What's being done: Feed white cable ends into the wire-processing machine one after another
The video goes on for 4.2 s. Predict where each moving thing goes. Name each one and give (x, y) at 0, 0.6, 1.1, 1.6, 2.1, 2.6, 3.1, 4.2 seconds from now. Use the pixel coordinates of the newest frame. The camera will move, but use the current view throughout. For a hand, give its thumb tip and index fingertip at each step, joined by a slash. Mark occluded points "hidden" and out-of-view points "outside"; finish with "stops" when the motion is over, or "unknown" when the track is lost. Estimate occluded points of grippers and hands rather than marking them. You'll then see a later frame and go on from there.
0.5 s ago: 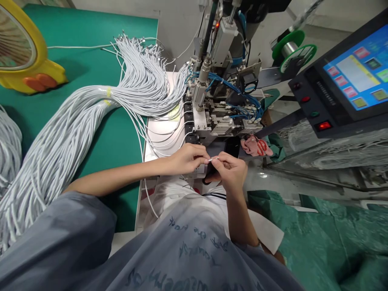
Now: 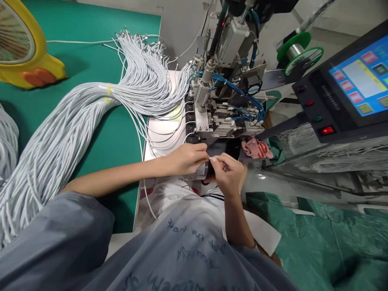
white cable: (209, 158) (209, 157) (209, 153) (201, 146) (202, 146) (198, 146) (199, 146) hidden
left hand: (207, 158)/(206, 164) (208, 158)/(205, 162) (206, 155)/(207, 158) (193, 148)/(197, 147) (193, 147)/(201, 145) (184, 147)/(184, 150) (186, 146)/(186, 151) (213, 185)/(206, 187)
right hand: (213, 159)/(210, 166) (213, 157)/(209, 163) (213, 151)/(209, 156) (205, 143)/(207, 151) (205, 143)/(206, 151) (205, 142)/(204, 149) (206, 143)/(202, 144) (185, 185)/(179, 182)

